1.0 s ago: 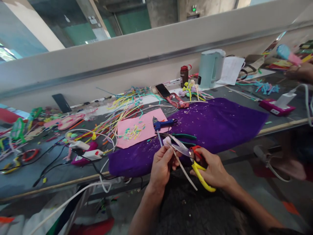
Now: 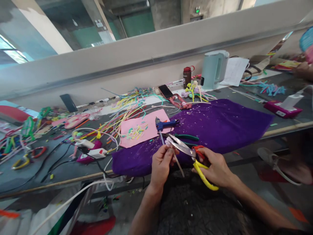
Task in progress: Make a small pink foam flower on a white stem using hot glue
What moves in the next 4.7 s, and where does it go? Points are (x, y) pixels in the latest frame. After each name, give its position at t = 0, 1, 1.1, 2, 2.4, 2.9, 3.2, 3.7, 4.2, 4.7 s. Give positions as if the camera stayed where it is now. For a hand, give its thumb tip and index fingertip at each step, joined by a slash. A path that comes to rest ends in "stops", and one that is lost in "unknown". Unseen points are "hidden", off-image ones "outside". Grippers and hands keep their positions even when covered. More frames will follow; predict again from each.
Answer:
pink flower on white stem: (170, 142) (171, 144) (171, 144) (170, 143) (168, 144) (164, 146) (167, 147) stops
scissors with yellow and red handles: (193, 154) (193, 154) (193, 154) (184, 142) (181, 144) (189, 153) (189, 155) stops
right hand: (195, 168)/(195, 152) (195, 166)/(195, 151) (195, 166)/(195, 152) (179, 158)/(181, 150) (174, 158)/(180, 150) (191, 166)/(192, 156) (191, 167)/(192, 152) (191, 165)/(192, 152) (190, 165)/(191, 153) (190, 168)/(190, 154)

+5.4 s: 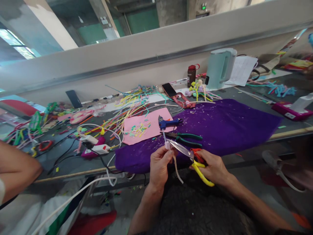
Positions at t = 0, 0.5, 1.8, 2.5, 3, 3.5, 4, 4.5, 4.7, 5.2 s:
scissors with yellow and red handles: (191, 156) (195, 156) (194, 145) (188, 146) (189, 147) (191, 144) (192, 145) (191, 147) (192, 146) (205, 153)
left hand: (173, 151)/(175, 149) (169, 149)/(173, 148) (170, 143)/(175, 143) (175, 147)/(175, 144) (173, 147)/(175, 147) (176, 149)/(176, 148) (177, 150)/(177, 147) (176, 149)/(179, 147) (173, 148)/(177, 147) (172, 147)/(176, 146)
right hand: (193, 166)/(192, 156) (197, 169)/(198, 160) (181, 156)/(184, 148) (177, 157)/(181, 147) (177, 158)/(182, 147) (178, 156)/(182, 150) (180, 158)/(184, 148) (178, 158)/(183, 149) (181, 157)/(185, 149) (196, 165)/(196, 153)

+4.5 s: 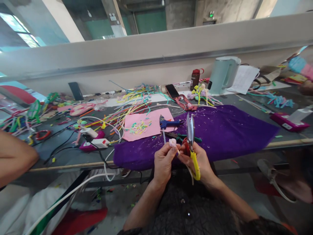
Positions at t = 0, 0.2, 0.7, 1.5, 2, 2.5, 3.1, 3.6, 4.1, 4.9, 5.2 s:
pink flower on white stem: (173, 144) (171, 142) (171, 142) (168, 141) (171, 142) (179, 144) (181, 137) (187, 138) (185, 137) (174, 137) (172, 137)
scissors with yellow and red handles: (191, 147) (192, 146) (204, 155) (195, 156) (197, 156) (193, 145) (201, 141) (207, 143) (202, 142) stops
left hand: (177, 148)/(180, 147) (174, 147)/(178, 146) (173, 146)/(177, 145) (170, 146)/(174, 145) (174, 147)/(176, 145) (180, 149)/(186, 149) (185, 144)/(189, 141) (183, 145)/(181, 147) (185, 147)/(184, 140) (176, 142)/(179, 143) (174, 142)/(177, 144)
right hand: (178, 157)/(183, 149) (181, 157)/(185, 149) (195, 165)/(196, 154) (193, 167)/(195, 159) (196, 169)/(198, 161) (180, 156)/(185, 144) (185, 147)/(190, 141) (192, 147)/(195, 143) (189, 148)/(195, 143) (192, 153)/(195, 144) (192, 155)/(195, 147)

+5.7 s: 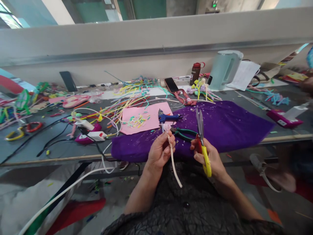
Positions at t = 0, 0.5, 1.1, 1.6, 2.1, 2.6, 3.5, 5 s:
pink flower on white stem: (167, 129) (169, 130) (174, 130) (175, 134) (173, 135) (176, 132) (171, 133) (169, 139)
scissors with yellow and red handles: (202, 143) (200, 141) (196, 135) (191, 137) (192, 138) (196, 133) (198, 135) (211, 117)
left hand: (170, 134)/(171, 136) (170, 135)/(174, 135) (177, 136)/(179, 136) (179, 138)/(179, 136) (177, 139)/(177, 140) (177, 139)/(179, 136) (175, 137)/(177, 138) (171, 144)/(170, 145)
right hand: (192, 155)/(193, 144) (192, 149)/(191, 143) (180, 142)/(183, 138) (178, 144)/(183, 140) (176, 145)/(182, 141) (181, 141)/(186, 138) (183, 143)/(185, 140) (215, 122)/(217, 120)

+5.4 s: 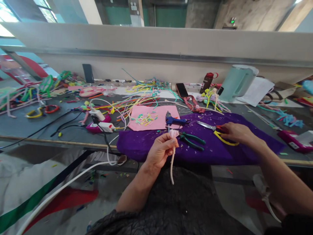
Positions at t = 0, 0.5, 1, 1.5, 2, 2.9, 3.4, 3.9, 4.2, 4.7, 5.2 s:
pink flower on white stem: (174, 134) (173, 133) (176, 128) (171, 132) (171, 133) (174, 135) (175, 134) (175, 134) (175, 134) (173, 132) (172, 131)
left hand: (177, 140)/(175, 142) (176, 138)/(175, 138) (176, 138)/(179, 135) (176, 138)/(177, 137) (174, 139)/(173, 142) (177, 140)/(176, 144) (177, 139)/(176, 144) (177, 139)/(177, 141) (177, 139)/(177, 141) (176, 137)/(177, 138) (174, 137)/(175, 135)
right hand: (221, 134)/(222, 129) (182, 147)/(181, 143) (180, 141)/(180, 144) (176, 145)/(176, 149) (174, 148)/(174, 151) (180, 139)/(179, 139) (181, 136)/(180, 139) (181, 135)/(180, 138) (181, 135)/(180, 138) (187, 131)/(181, 134) (174, 143)/(175, 142)

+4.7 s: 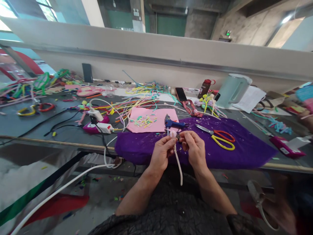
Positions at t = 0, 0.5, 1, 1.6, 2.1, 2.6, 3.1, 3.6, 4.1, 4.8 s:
pink flower on white stem: (173, 135) (172, 133) (171, 134) (172, 133) (171, 135) (169, 134) (168, 137) (151, 109) (148, 86) (157, 95)
blue hot glue gun: (173, 123) (173, 123) (173, 123) (173, 123) (173, 123) (173, 123) (173, 123) (172, 123) (170, 123) (189, 95)
left hand: (176, 140)/(177, 141) (174, 139)/(175, 138) (172, 139)/(173, 139) (176, 142)/(176, 137) (174, 140)/(172, 141) (174, 140)/(172, 139) (171, 143)/(171, 143) (153, 112)/(154, 113) (151, 88)/(153, 89) (158, 97)/(160, 99)
right hand: (187, 134)/(181, 137) (174, 145)/(174, 144) (174, 144)/(173, 148) (176, 143)/(176, 146) (174, 146)/(174, 148) (174, 146)/(173, 146) (172, 149)/(172, 152) (185, 128)/(185, 130) (174, 127)/(173, 122) (191, 100)/(184, 102)

